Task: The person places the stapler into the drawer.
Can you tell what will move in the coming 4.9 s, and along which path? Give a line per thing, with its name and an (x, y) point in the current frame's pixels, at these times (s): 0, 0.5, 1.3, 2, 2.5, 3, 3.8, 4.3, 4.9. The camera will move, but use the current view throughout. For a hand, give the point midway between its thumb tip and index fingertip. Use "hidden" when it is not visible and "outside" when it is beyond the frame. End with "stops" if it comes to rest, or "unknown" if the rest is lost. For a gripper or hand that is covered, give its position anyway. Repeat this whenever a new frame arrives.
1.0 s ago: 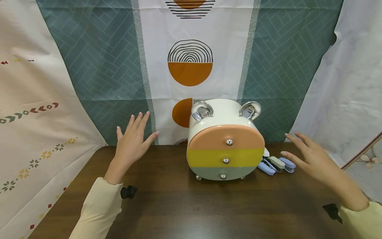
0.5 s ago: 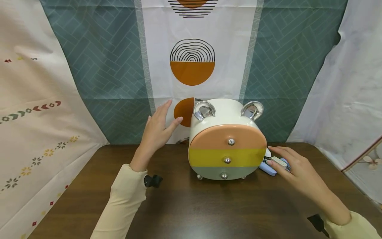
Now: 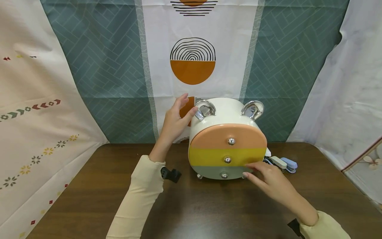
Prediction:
green drawer with silver knob: (223, 172) (223, 172) (222, 171) (225, 178) (229, 187) (232, 193) stops
left hand: (191, 101) (202, 103) (203, 108) stops
right hand: (243, 171) (226, 178) (225, 179) (228, 188) (231, 204) (234, 217) (234, 224) (262, 207) (273, 169)

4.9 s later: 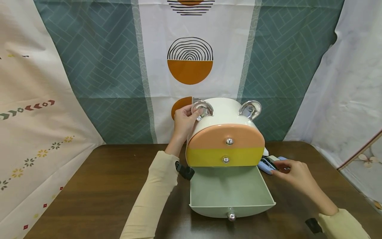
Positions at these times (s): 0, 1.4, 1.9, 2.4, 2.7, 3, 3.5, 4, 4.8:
blue mini stapler: (266, 167) (268, 165) (278, 164) (269, 175) (252, 184) (241, 192) (229, 198) stops
right hand: (271, 169) (269, 169) (279, 165) (270, 177) (252, 185) (239, 193) (228, 200) (226, 202) (254, 177)

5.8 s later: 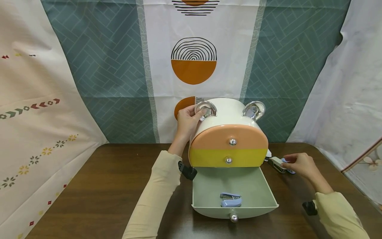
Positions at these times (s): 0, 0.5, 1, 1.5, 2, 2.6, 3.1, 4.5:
pale green mini stapler: (278, 164) (278, 164) (279, 164) (288, 162) (289, 168) (264, 181) (251, 192) (237, 200)
right hand: (282, 162) (281, 165) (281, 164) (291, 163) (293, 168) (268, 180) (251, 192) (239, 201)

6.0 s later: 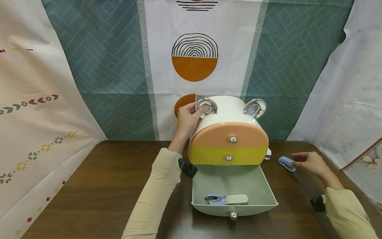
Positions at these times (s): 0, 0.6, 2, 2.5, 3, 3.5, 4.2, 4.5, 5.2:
blue mini stapler: (287, 163) (288, 163) (278, 176) (261, 188) (252, 195) (243, 193) stops
right hand: (289, 160) (290, 163) (280, 176) (260, 189) (249, 196) (243, 195) (252, 186) (272, 168) (273, 149)

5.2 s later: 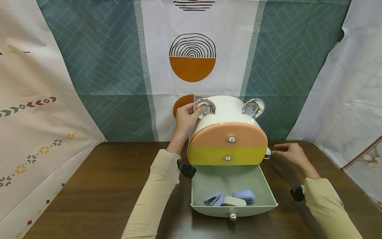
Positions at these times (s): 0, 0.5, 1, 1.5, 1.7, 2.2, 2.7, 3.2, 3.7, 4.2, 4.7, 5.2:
white mini stapler: (267, 153) (267, 153) (268, 153) (273, 154) (276, 154) (286, 153) (288, 162) (269, 177) (246, 182) (233, 185) (229, 184) (229, 184)
right hand: (273, 149) (266, 151) (266, 152) (274, 154) (279, 153) (291, 152) (294, 162) (273, 176) (246, 181) (234, 186) (230, 185) (231, 184)

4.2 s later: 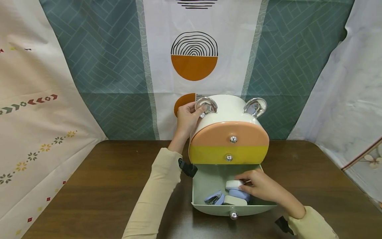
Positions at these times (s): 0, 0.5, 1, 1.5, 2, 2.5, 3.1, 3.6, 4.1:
right hand: (235, 185) (231, 184) (232, 183) (232, 183) (249, 177) (272, 162) (261, 151) unknown

